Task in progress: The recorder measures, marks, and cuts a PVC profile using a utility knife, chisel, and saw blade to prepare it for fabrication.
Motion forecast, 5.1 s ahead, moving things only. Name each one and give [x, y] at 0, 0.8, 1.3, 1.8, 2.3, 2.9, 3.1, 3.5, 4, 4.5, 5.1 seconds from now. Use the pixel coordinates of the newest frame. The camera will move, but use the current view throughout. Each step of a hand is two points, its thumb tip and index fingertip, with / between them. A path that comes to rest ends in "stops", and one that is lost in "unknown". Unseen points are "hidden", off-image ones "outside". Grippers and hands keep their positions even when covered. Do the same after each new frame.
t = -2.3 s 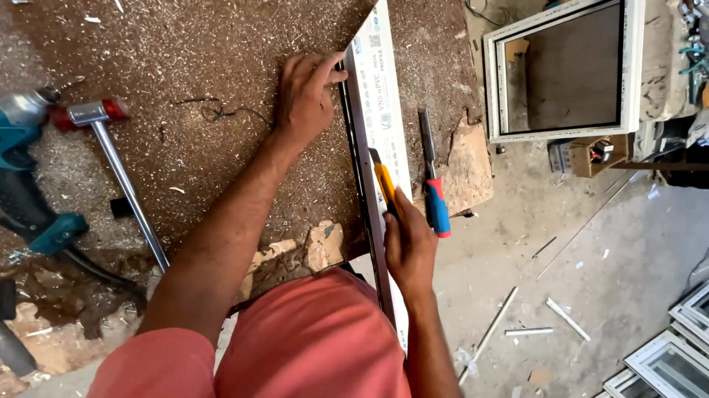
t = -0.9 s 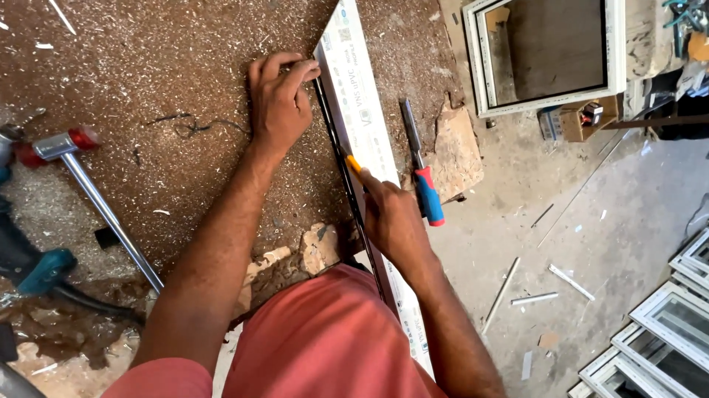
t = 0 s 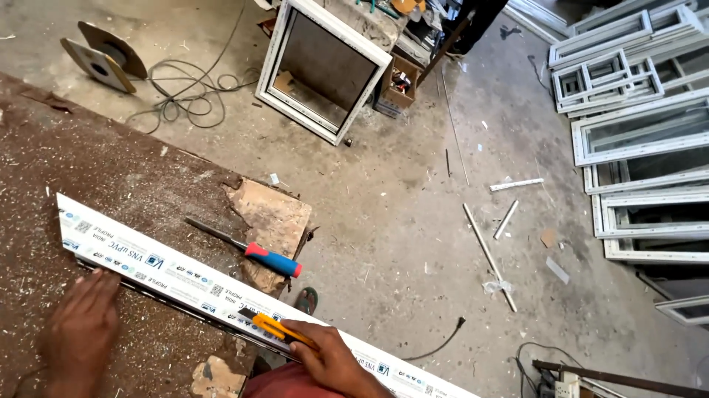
yellow utility knife: [274, 327] [289, 316] [289, 317] [290, 319] [201, 325] [105, 280] [99, 274] [109, 264] [114, 256] [119, 260] [138, 270]
left hand: [109, 299]/[113, 280] [133, 306]/[129, 280] [173, 328]/[166, 297] [104, 283]/[93, 264] [72, 290]/[93, 290] [57, 291]/[73, 282] [57, 290]/[71, 281] [68, 280]/[64, 266] [101, 268]/[75, 253] [82, 283]/[82, 284] [74, 255]/[73, 258]
right hand: [293, 346]/[284, 321] [302, 335]/[295, 312] [300, 334]/[293, 312] [300, 338]/[294, 315] [229, 335]/[216, 314] [137, 295]/[119, 276] [128, 290]/[112, 270] [137, 280]/[122, 260] [144, 276]/[132, 253] [149, 279]/[141, 258] [159, 281]/[153, 268]

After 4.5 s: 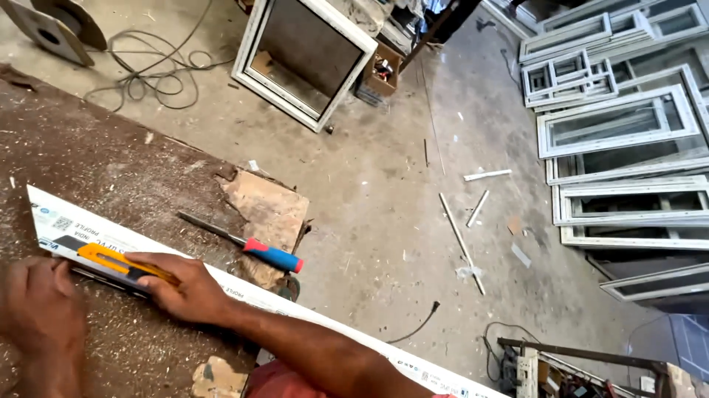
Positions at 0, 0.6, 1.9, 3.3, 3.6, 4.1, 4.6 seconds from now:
yellow utility knife: [111, 260] [130, 269] [73, 287] [42, 276] [39, 280] [73, 295] [135, 318]
left hand: [57, 284]/[56, 285] [46, 253]/[45, 257] [38, 257]/[44, 262] [27, 275]/outside [30, 274]/outside [38, 265]/outside [47, 259]/outside
right hand: [145, 279]/[135, 256] [155, 280]/[145, 266] [129, 311]/[87, 288] [79, 284]/[53, 270] [74, 283]/[48, 276] [114, 302]/[81, 292] [178, 327]/[139, 317]

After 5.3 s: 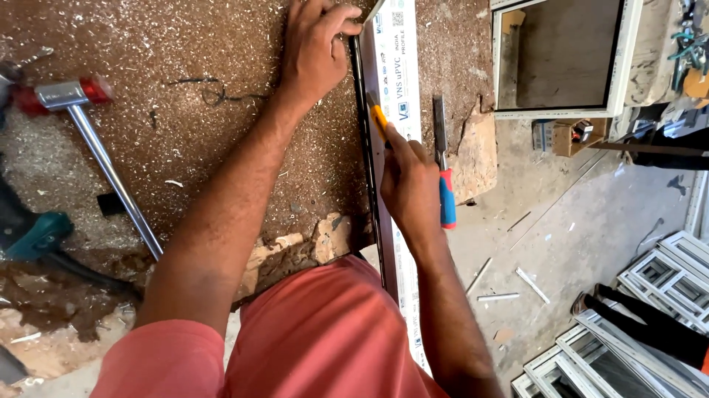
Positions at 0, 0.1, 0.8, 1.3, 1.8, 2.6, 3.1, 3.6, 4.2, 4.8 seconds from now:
yellow utility knife: [380, 118] [379, 120] [376, 81] [379, 111] [394, 208] [433, 240] [393, 145] [384, 108] [382, 106] [385, 154]
left hand: [336, 31]/[357, 9] [336, 32]/[357, 9] [340, 29]/outside [339, 29]/outside [338, 33]/[361, 15] [353, 210]/[363, 207] [344, 78]/[354, 54] [353, 79]/[357, 44] [349, 72]/[360, 45] [356, 82]/[360, 43]
right hand: [393, 156]/[389, 127] [391, 157]/[387, 126] [392, 114]/[384, 83] [397, 143]/[386, 112] [412, 242]/[401, 211] [440, 267]/[437, 245] [397, 181]/[401, 152] [392, 142]/[391, 114] [390, 142]/[388, 113] [389, 190]/[388, 159]

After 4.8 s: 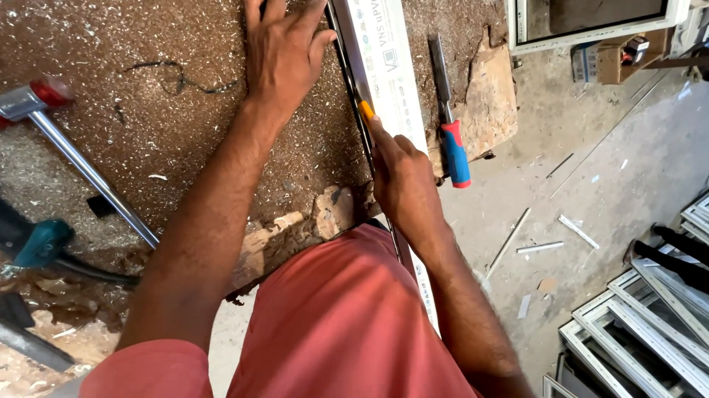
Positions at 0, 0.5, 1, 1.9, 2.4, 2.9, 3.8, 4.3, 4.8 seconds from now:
yellow utility knife: [368, 113] [393, 186] [427, 214] [420, 211] [387, 169] [390, 191] [384, 163] [387, 180] [413, 252]
thin black rubber trimming: hidden hidden hidden [303, 216] [252, 38] stops
left hand: [333, 32]/outside [334, 36]/outside [354, 80]/[347, 71] [308, 174]/[311, 181] [350, 113]/[340, 51] [355, 113]/[349, 66] stops
right hand: [378, 154]/[372, 118] [404, 223]/[399, 187] [432, 247]/[439, 219] [425, 244]/[433, 216] [394, 206]/[395, 173] [399, 226]/[395, 194] [396, 201]/[392, 168] [413, 222]/[397, 182] [426, 284]/[418, 253]

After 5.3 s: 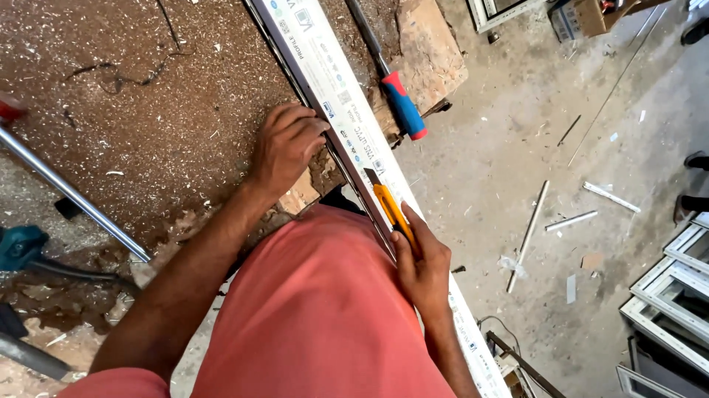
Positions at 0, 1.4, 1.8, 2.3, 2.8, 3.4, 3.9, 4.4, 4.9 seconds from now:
yellow utility knife: [391, 209] [339, 162] [367, 202] [349, 165] [341, 164] [345, 167] [344, 178] [345, 174] [350, 174]
left hand: [325, 141]/[327, 133] [283, 96]/[293, 73] [306, 107]/[308, 94] [283, 109]/[294, 101] [282, 109]/[294, 99] [285, 111]/[297, 104] [292, 112]/[302, 107] [321, 134]/[325, 128] [319, 134]/[322, 125]
right hand: [397, 234]/[404, 206] [350, 196]/[346, 165] [379, 235]/[377, 207] [357, 197]/[360, 173] [354, 187]/[356, 163] [355, 201]/[353, 175] [355, 211]/[351, 185] stops

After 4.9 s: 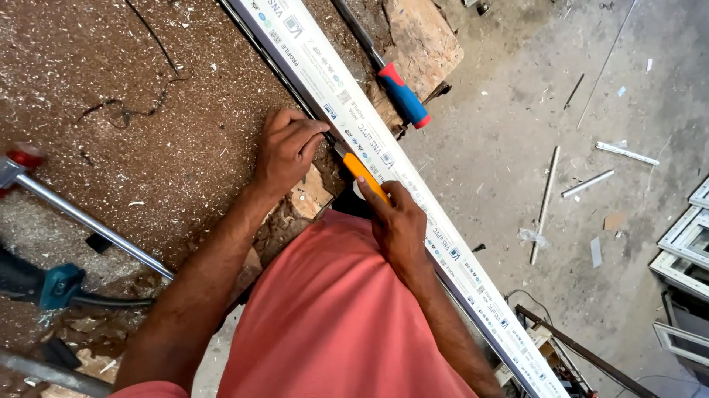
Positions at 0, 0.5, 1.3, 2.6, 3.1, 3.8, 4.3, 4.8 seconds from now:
yellow utility knife: [359, 171] [360, 171] [386, 167] [391, 168] [331, 128] [320, 119] [347, 156] [367, 158]
left hand: [323, 136]/[325, 127] [330, 145]/[332, 134] [339, 148]/[335, 138] [312, 176]/[314, 185] [267, 110]/[269, 79] [272, 114]/[270, 71] [273, 115]/[269, 72] [297, 138]/[316, 127]
right hand: [373, 205]/[360, 181] [376, 205]/[362, 179] [394, 201]/[393, 179] [394, 191]/[402, 170] [352, 162]/[341, 135] [347, 149]/[332, 121] [373, 186]/[358, 159] [390, 193]/[380, 164]

